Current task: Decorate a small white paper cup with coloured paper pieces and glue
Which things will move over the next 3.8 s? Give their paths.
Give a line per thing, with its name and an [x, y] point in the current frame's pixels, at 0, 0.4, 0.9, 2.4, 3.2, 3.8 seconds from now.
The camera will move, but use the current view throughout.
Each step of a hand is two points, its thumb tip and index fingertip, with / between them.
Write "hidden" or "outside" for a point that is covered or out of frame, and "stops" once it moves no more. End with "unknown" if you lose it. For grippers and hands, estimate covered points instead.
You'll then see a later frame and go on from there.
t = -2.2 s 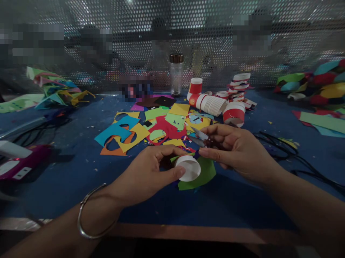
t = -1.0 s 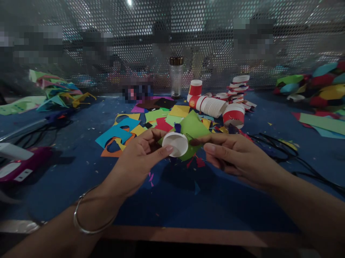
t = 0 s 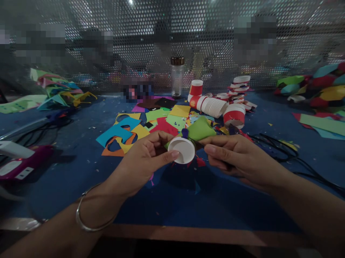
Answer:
small white paper cup: [181, 150] [183, 154] [183, 154] [179, 156] [180, 158] [182, 161]
small scissors: [200, 144] [200, 146] [200, 147] [197, 150] [197, 153] [196, 158]
green paper piece: [199, 130] [199, 131] [200, 131] [198, 138] [200, 141] [202, 147]
left hand: [187, 154]/[178, 142] [187, 158]/[180, 131] [186, 159]/[179, 134] [175, 157]/[179, 148] [172, 159]/[181, 152] [173, 163]/[180, 151]
right hand: [201, 146]/[195, 156] [201, 149]/[190, 155] [201, 149]/[189, 156] [199, 158]/[190, 159] [197, 163]/[188, 161] [196, 168]/[184, 160]

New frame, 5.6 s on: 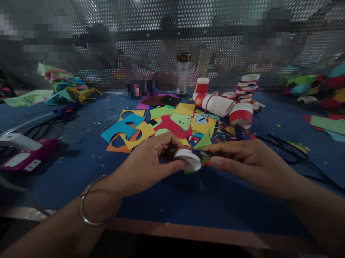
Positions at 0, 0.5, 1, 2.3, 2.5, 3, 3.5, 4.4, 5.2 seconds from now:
small white paper cup: [188, 160] [187, 158] [187, 159] [189, 147] [190, 147] [195, 155] [195, 155] [188, 157] [182, 153]
small scissors: [206, 154] [207, 152] [209, 145] [209, 139] [210, 143] [210, 146] [210, 146] [206, 150] [201, 145]
green paper piece: [204, 146] [212, 150] [209, 164] stops
left hand: [186, 163]/[183, 156] [190, 160]/[185, 154] [192, 162]/[186, 157] [187, 150]/[185, 146] [190, 151]/[187, 146] [195, 162]/[190, 152] [196, 165]/[188, 154] [186, 153]/[175, 158] [182, 153]/[180, 136]
right hand: [204, 163]/[191, 154] [207, 159]/[196, 156] [206, 152]/[198, 150] [211, 140]/[214, 155] [212, 139]/[219, 158] [210, 141]/[215, 160] [209, 144]/[222, 163] [207, 147]/[217, 169] [199, 146]/[208, 156]

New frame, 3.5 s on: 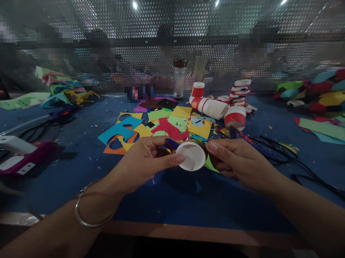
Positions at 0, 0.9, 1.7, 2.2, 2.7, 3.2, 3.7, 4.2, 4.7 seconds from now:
small white paper cup: [191, 156] [184, 158] [179, 154] [177, 166] [168, 174] stops
small scissors: [205, 146] [201, 150] [197, 146] [203, 147] [203, 146] [200, 146] [204, 145] [208, 148] [206, 153]
left hand: [192, 165]/[184, 154] [182, 153]/[171, 158] [179, 154]/[177, 138] [180, 158]/[174, 156] [170, 188]/[183, 163] [170, 137]/[163, 134] [172, 108]/[169, 110] [165, 136]/[164, 135] [169, 143]/[166, 142]
right hand: [203, 144]/[216, 163] [201, 147]/[212, 169] [195, 147]/[204, 157] [201, 150]/[203, 150] [202, 150]/[205, 149] [202, 150]/[207, 149] [203, 149]/[207, 150] [200, 151]/[206, 150] [198, 161]/[205, 155]

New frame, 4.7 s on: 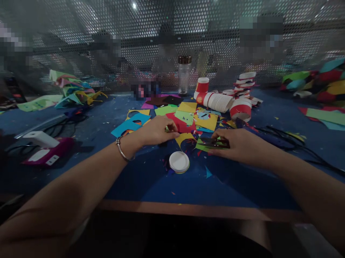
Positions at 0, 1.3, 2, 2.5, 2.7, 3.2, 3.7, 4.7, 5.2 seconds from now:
small scissors: [214, 143] [222, 139] [245, 111] [242, 112] [238, 112] [235, 114] [232, 115] [233, 117] [228, 124]
green paper piece: [206, 146] [206, 146] [230, 149] [217, 112] [209, 121] [203, 118] stops
left hand: [178, 136]/[175, 135] [189, 155]/[184, 148] [211, 144]/[204, 138] [202, 115]/[197, 113] [197, 123]/[193, 114] [186, 124]/[190, 121] [192, 125]/[194, 124] [186, 101]/[188, 100] [161, 124]/[159, 120]
right hand: [206, 150]/[213, 146] [218, 143]/[220, 142] [234, 117]/[241, 121] [232, 117]/[238, 122] [230, 118]/[237, 123] [228, 120]/[236, 125] [225, 122]/[233, 126] [225, 122]/[234, 128] [218, 128]/[227, 133]

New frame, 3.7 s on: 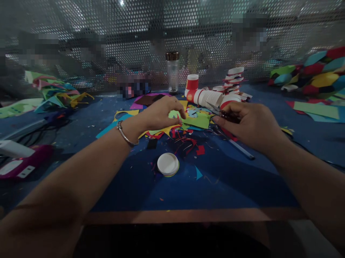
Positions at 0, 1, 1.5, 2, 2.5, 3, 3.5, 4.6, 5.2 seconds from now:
small scissors: [220, 113] [221, 115] [217, 122] [214, 128] [210, 137] [204, 139] [209, 143] stops
red paper piece: [166, 122] [166, 122] [166, 122] [153, 116] [141, 101] [159, 93] [178, 123] [181, 110] [185, 121]
left hand: [181, 125]/[184, 123] [173, 100]/[176, 98] [150, 125]/[149, 121] [156, 126]/[152, 120] [148, 104]/[145, 101] [160, 101]/[153, 82] [178, 119]/[177, 102] [185, 118]/[179, 112] [189, 129]/[181, 113]
right hand: [214, 120]/[222, 124] [214, 120]/[223, 125] [208, 127]/[217, 130] [206, 132]/[217, 135] [206, 141]/[210, 140] [205, 140]/[212, 136] [203, 121]/[205, 120] [198, 114]/[203, 116] [203, 119]/[207, 114]

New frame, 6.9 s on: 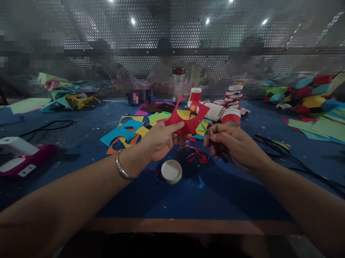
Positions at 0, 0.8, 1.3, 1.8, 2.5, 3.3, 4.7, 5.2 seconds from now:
small scissors: [216, 144] [213, 132] [210, 133] [213, 134] [215, 134] [208, 132] [216, 139] [208, 146]
red paper piece: [187, 123] [194, 128] [194, 129] [196, 131] [195, 137] [200, 145] [194, 137] [188, 131]
left hand: [186, 123]/[187, 123] [193, 130]/[195, 126] [193, 131]/[196, 127] [195, 134]/[199, 132] [196, 135]/[197, 132] [205, 141]/[203, 141] [194, 132]/[196, 133] [186, 129]/[186, 125]
right hand: [207, 139]/[211, 140] [197, 138]/[210, 143] [200, 135]/[211, 145] [198, 139]/[216, 147] [200, 138]/[209, 147] [201, 136]/[209, 145] [202, 131]/[212, 140] [204, 149]/[209, 148]

